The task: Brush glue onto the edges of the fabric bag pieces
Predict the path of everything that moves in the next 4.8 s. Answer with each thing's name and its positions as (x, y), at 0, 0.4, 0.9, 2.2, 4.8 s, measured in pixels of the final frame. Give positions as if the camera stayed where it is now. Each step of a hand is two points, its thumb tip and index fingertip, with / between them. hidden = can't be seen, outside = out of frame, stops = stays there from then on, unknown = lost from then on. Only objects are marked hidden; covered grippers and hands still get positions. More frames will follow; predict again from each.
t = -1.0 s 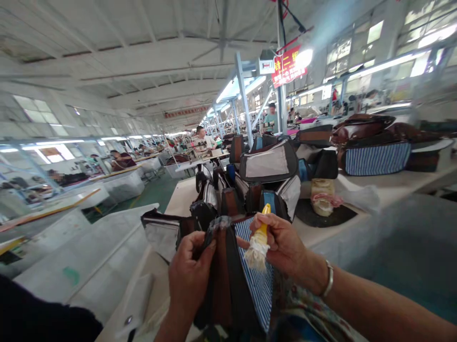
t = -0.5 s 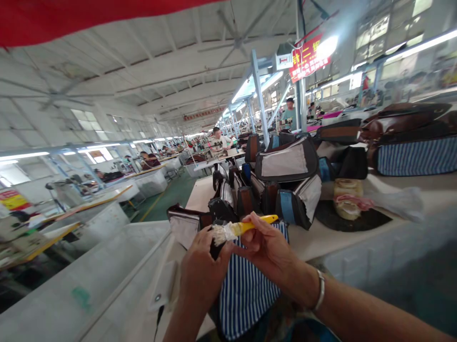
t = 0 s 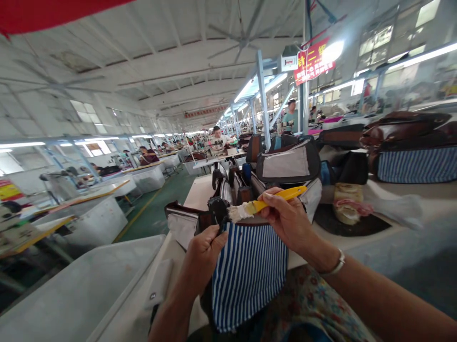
yellow-handled glue brush: (263, 203) (252, 219) (251, 232) (272, 193) (376, 232)
blue-striped bag piece: (246, 274) (245, 272) (247, 275) (258, 275) (203, 191)
gray bag piece with white lining: (186, 224) (186, 224) (186, 224) (186, 224) (196, 223)
left hand: (227, 231)/(233, 232) (228, 230)/(232, 236) (231, 231)/(231, 242) (243, 238)/(249, 234) (210, 225)/(204, 223)
right hand: (265, 194)/(264, 198) (243, 220)/(242, 223) (246, 238)/(244, 243) (257, 196)/(261, 206) (378, 225)/(374, 225)

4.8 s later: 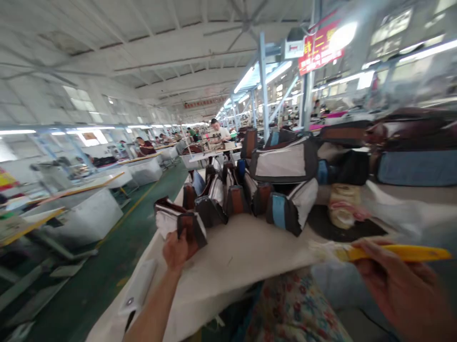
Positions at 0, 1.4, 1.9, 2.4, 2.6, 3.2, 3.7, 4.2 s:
yellow-handled glue brush: (371, 253) (350, 203) (337, 200) (313, 195) (298, 191) (271, 211) (287, 209) (273, 201)
gray bag piece with white lining: (180, 224) hidden hidden (255, 248) stops
right hand: (375, 245)/(369, 244) (342, 206)/(343, 206) unknown

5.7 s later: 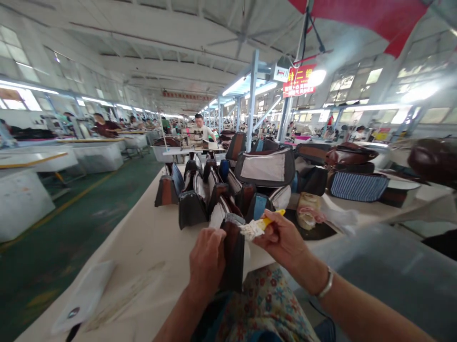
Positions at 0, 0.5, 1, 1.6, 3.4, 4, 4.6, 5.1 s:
yellow-handled glue brush: (263, 223) (245, 213) (229, 201) (226, 207) hidden hidden (267, 217) (250, 230)
gray bag piece with white lining: (230, 247) (214, 249) (219, 262) (219, 264) (200, 250) (201, 243) (201, 263) (197, 270)
left hand: (222, 239)/(225, 235) (203, 236)/(208, 230) (203, 228)/(211, 225) (201, 229)/(208, 227) (148, 226)/(150, 227) (150, 230)/(147, 233) (142, 250)/(147, 248) (160, 263)/(160, 253)
right hand: (268, 208)/(272, 221) (251, 201)/(254, 215) (222, 198)/(222, 202) (215, 204)/(218, 209) unknown

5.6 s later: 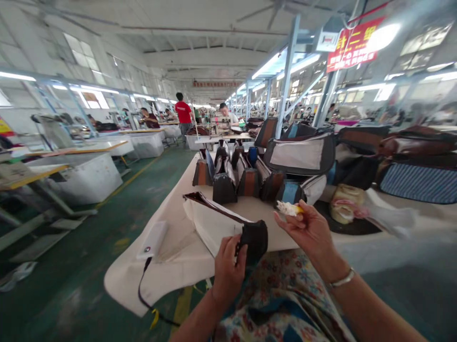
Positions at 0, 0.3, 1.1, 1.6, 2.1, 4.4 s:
yellow-handled glue brush: (293, 210) (304, 200) (260, 198) (282, 186) (247, 192) hidden
gray bag piece with white lining: (227, 233) (228, 225) (230, 229) (233, 228) (235, 229) (247, 214)
left hand: (242, 246)/(243, 237) (240, 227)/(242, 223) (234, 223)/(235, 221) (235, 222)/(237, 221) (241, 223)/(243, 224) (267, 219)/(267, 212)
right hand: (298, 202)/(303, 212) (310, 190)/(310, 197) (251, 202)/(254, 204) (268, 191)/(273, 197) (245, 198)/(255, 203) unknown

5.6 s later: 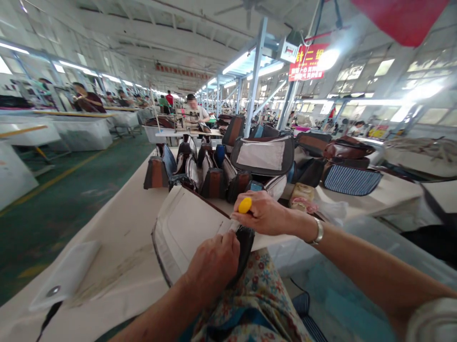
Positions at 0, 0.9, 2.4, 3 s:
yellow-handled glue brush: (241, 211) (244, 191) (174, 248) (203, 190)
gray bag piece with white lining: (200, 237) (197, 242) (126, 284) (143, 311)
left hand: (228, 248)/(233, 241) (214, 251)/(218, 244) (132, 260)/(104, 249) (122, 246)/(143, 246)
right hand: (236, 210)/(242, 214) (232, 199)/(246, 209) (179, 222)/(177, 236) (189, 189)/(194, 195)

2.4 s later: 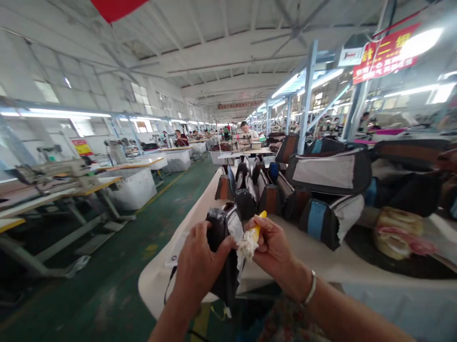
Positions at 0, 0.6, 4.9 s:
yellow-handled glue brush: (253, 235) (278, 194) (361, 236)
gray bag piece with white lining: (225, 252) (241, 266) hidden
left hand: (228, 237)/(213, 227) (229, 224)/(236, 228) unknown
right hand: (255, 217)/(255, 227) (270, 192)/(271, 197) (362, 223)/(362, 228)

